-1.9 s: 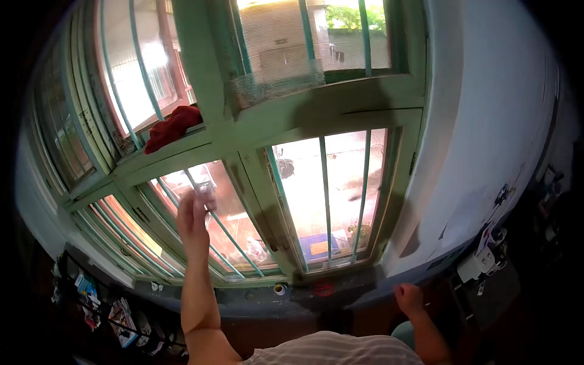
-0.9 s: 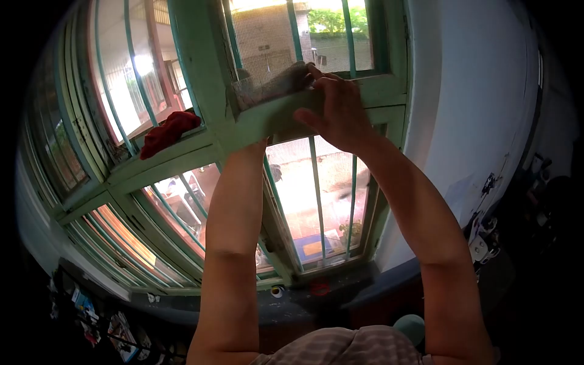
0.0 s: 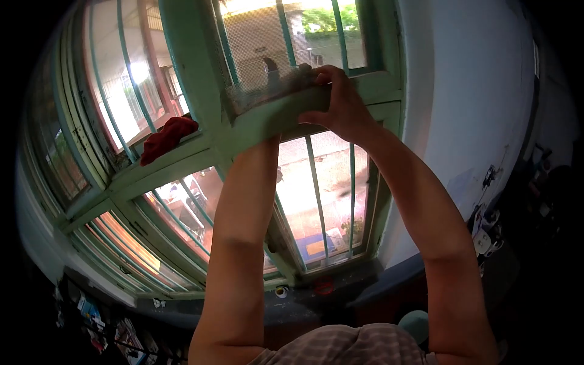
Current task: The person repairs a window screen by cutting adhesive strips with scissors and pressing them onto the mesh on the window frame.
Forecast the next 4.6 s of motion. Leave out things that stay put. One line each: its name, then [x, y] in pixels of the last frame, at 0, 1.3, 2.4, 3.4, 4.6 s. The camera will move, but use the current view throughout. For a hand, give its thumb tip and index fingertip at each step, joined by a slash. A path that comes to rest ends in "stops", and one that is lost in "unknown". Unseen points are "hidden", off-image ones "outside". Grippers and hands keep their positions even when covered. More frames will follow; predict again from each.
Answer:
green wooden window sash with mesh screen: [288, 49] [289, 47] hidden [278, 59] [277, 63]
translucent adhesive mesh strip: [271, 89] [265, 89] hidden [249, 98] [264, 88]
right hand: [301, 117]/[320, 72] [296, 123]/[311, 79] [322, 92]/[339, 58] [252, 111]/[252, 97] [286, 184]/[283, 182]

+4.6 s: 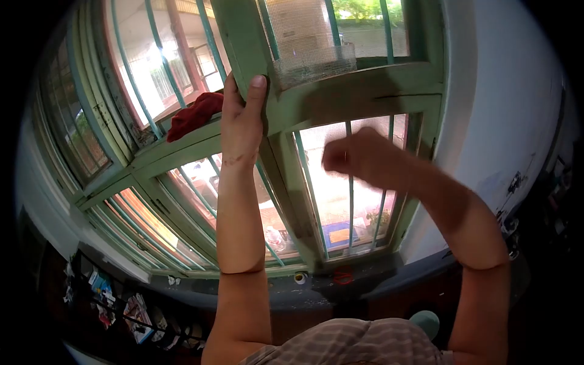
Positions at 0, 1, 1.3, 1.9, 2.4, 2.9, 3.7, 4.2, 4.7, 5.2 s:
translucent adhesive mesh strip: [316, 65] [291, 73] [287, 73] [286, 73] [285, 72] [286, 69] [291, 66] [286, 71] stops
right hand: [332, 169]/[329, 166] [293, 80]/[300, 81] [285, 84]/[299, 84] [283, 86]/[301, 87] [289, 80]/[299, 78] [280, 86]/[279, 65] [280, 74]/[284, 68] [294, 81]/[295, 74] [285, 80]/[286, 70] [295, 80]/[300, 77]

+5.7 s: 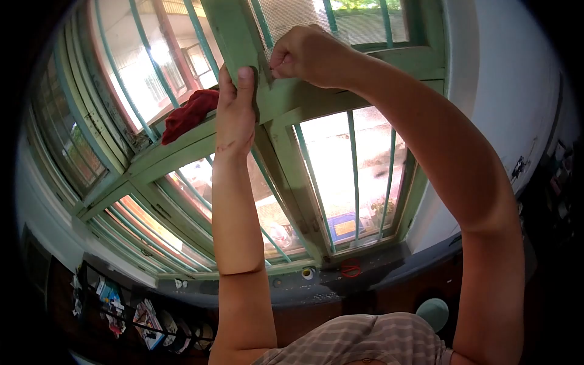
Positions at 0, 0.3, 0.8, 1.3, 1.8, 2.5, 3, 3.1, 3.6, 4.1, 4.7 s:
green wooden window sash with mesh screen: [318, 26] [320, 26] [321, 27] [327, 22] [329, 22] [330, 20] [329, 21] [330, 22] stops
translucent adhesive mesh strip: [274, 58] [285, 62] [308, 52] [282, 54] [344, 42] [345, 41] [345, 41] [345, 42] [293, 54] [342, 44] [308, 49]
right hand: [278, 73]/[279, 65] [278, 73]/[285, 67] [336, 181]/[335, 172] [278, 67]/[272, 53] [274, 64]/[274, 61] [275, 62]/[273, 54] [268, 57]/[269, 50] [270, 57]/[272, 53] [308, 97]/[310, 95] [273, 64]/[272, 54] [329, 146]/[335, 138]

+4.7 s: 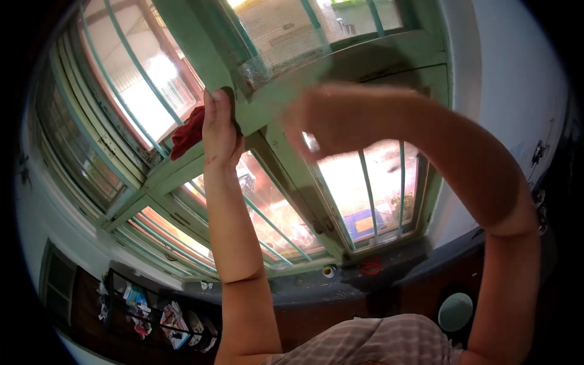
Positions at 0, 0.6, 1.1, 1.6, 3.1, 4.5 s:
translucent adhesive mesh strip: [285, 57] [285, 57] [285, 57] [285, 57] hidden [549, 77]
left hand: [216, 89]/[220, 76] [219, 87]/[222, 76] [207, 87]/[236, 74] [206, 88]/[235, 70] unknown
right hand: [311, 156]/[317, 146] [321, 128]/[334, 125] [314, 137]/[328, 130] [327, 130]/[341, 126] unknown

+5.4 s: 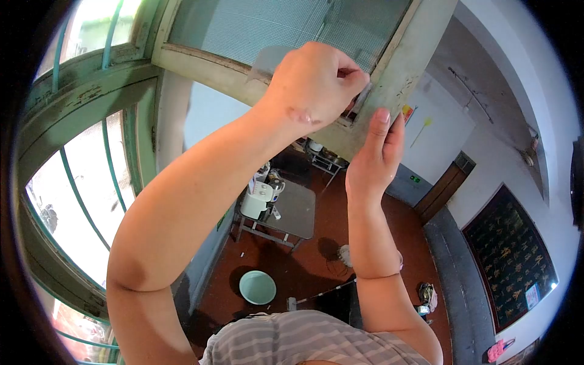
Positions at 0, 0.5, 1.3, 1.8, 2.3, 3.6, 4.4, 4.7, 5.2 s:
translucent adhesive mesh strip: [274, 63] [283, 64] [286, 65] [290, 65] [287, 62] [288, 64] [286, 65] [288, 62] [290, 62]
left hand: [363, 82]/[352, 82] [366, 80]/[354, 87] [360, 91]/[356, 83] [359, 93]/[358, 82] [351, 102]/[356, 80] [352, 111]/[358, 82] [344, 133]/[351, 75] [348, 133]/[355, 83] [353, 141]/[355, 82]
right hand: [388, 110]/[378, 94] [384, 111]/[380, 95] [377, 108]/[380, 94] [367, 107]/[376, 95] [368, 107]/[378, 92] [366, 81]/[398, 78] [362, 83]/[389, 76] [371, 85]/[394, 76] [360, 91]/[382, 71]

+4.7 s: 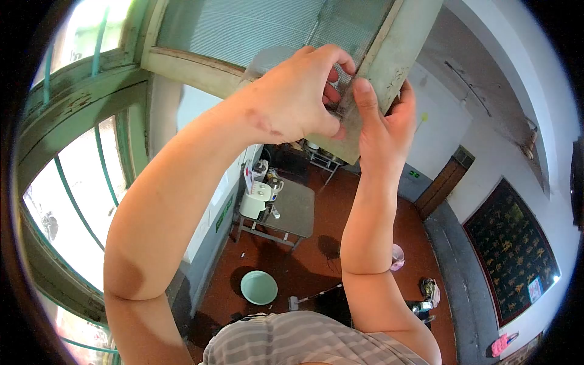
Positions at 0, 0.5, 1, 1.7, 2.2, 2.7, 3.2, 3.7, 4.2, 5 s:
green wooden window sash with mesh screen: [283, 30] [277, 30] [285, 24] [277, 20] [274, 15] [274, 15] [271, 15] [274, 15] [275, 22] [273, 21]
translucent adhesive mesh strip: [276, 59] [276, 59] [344, 83] [338, 81] [330, 81] [330, 84] [328, 85] [322, 89] [309, 84] [277, 57]
left hand: [338, 131]/[344, 78] [344, 139]/[345, 76] [333, 84]/[350, 78] [331, 64]/[339, 55] [334, 54]/[337, 52] [332, 61]/[341, 53] [326, 54]/[333, 56] [338, 52]/[338, 60] [313, 43]/[312, 38] [334, 125]/[337, 83]
right hand: [361, 78]/[386, 69] [349, 86]/[373, 64] [357, 95]/[391, 65] [354, 103]/[356, 72] [355, 104]/[358, 70] [356, 106]/[360, 73] [354, 104]/[357, 70] [357, 107]/[360, 72] [356, 109]/[357, 73] [357, 110]/[387, 58]

